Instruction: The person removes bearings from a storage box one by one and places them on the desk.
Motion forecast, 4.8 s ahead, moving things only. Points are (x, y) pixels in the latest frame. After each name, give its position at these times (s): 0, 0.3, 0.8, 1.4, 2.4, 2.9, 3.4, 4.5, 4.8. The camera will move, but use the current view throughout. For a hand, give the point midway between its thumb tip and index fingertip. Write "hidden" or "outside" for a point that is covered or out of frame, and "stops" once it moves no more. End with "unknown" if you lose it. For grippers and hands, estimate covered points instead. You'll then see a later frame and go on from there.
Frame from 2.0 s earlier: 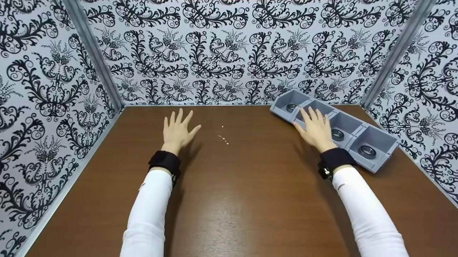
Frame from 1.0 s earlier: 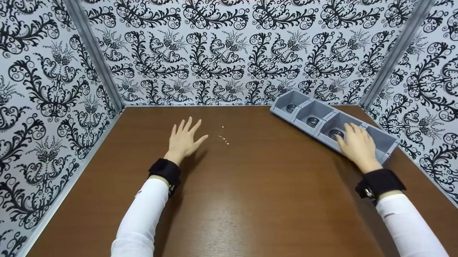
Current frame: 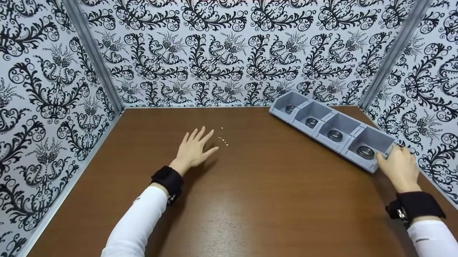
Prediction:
gray four-compartment storage box: (329, 128) (329, 128) (329, 128) (329, 128) (328, 128) (326, 129) (322, 131) (316, 134) (314, 134)
right hand: (388, 153) (391, 158) (386, 161) (384, 160) (386, 160) (384, 160) (382, 160) (378, 157) (375, 155)

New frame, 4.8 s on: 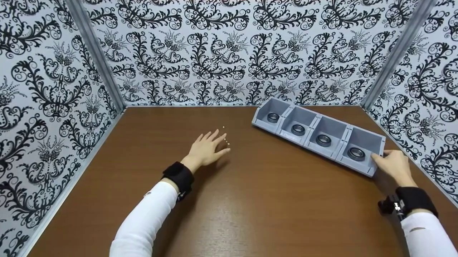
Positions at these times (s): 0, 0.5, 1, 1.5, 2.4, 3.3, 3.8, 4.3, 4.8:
gray four-compartment storage box: (316, 134) (312, 136) (309, 137) (307, 137) (301, 142) (296, 145) (292, 147) stops
left hand: (229, 144) (229, 141) (227, 136) (229, 133) (232, 132) (235, 133) (235, 136) stops
right hand: (378, 156) (375, 157) (373, 156) (372, 156) (369, 156) (364, 156) (359, 158) stops

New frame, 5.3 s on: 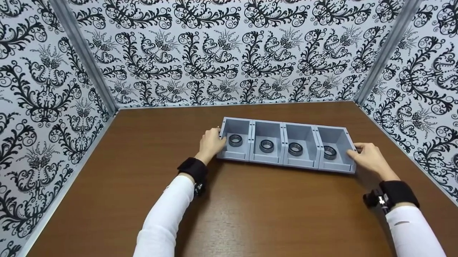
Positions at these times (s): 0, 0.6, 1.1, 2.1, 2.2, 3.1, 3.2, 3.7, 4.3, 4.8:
gray four-compartment storage box: (283, 144) (280, 144) (274, 142) (257, 141) (256, 141) (248, 142) (246, 143) (245, 143) stops
left hand: (225, 137) (223, 138) (217, 138) (200, 140) (199, 140) (188, 143) (187, 143) (184, 144) stops
right hand: (350, 150) (346, 149) (338, 146) (319, 142) (318, 142) (308, 141) (308, 142) stops

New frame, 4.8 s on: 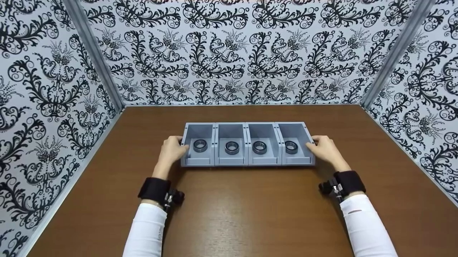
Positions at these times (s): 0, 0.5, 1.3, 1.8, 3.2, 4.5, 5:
right hand: (309, 144) (308, 144) (307, 140) (299, 139) (290, 147) stops

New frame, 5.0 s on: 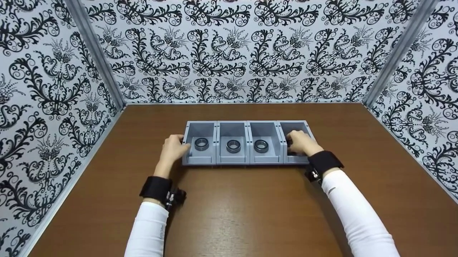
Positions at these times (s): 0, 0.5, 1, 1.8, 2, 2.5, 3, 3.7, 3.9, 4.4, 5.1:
black and silver ring bearing: (290, 142) (290, 142) (290, 141) (292, 138) (292, 137) (294, 135) (295, 133) (295, 131) (296, 130) (297, 130) (299, 133)
right hand: (289, 146) (289, 145) (290, 145) (290, 142) (290, 141) (291, 140) (292, 137) (293, 135) stops

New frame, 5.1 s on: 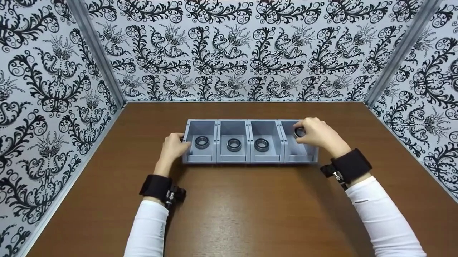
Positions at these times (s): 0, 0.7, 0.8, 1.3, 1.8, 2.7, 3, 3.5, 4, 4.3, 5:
black and silver ring bearing: (301, 132) (301, 139) (302, 140) (304, 146) (305, 154) (307, 166) (308, 170) (308, 179) (308, 185) (308, 188) (307, 192)
right hand: (297, 135) (298, 141) (298, 142) (301, 149) (302, 157) (304, 169) (305, 174) (303, 184) (303, 190) (305, 193) (305, 197)

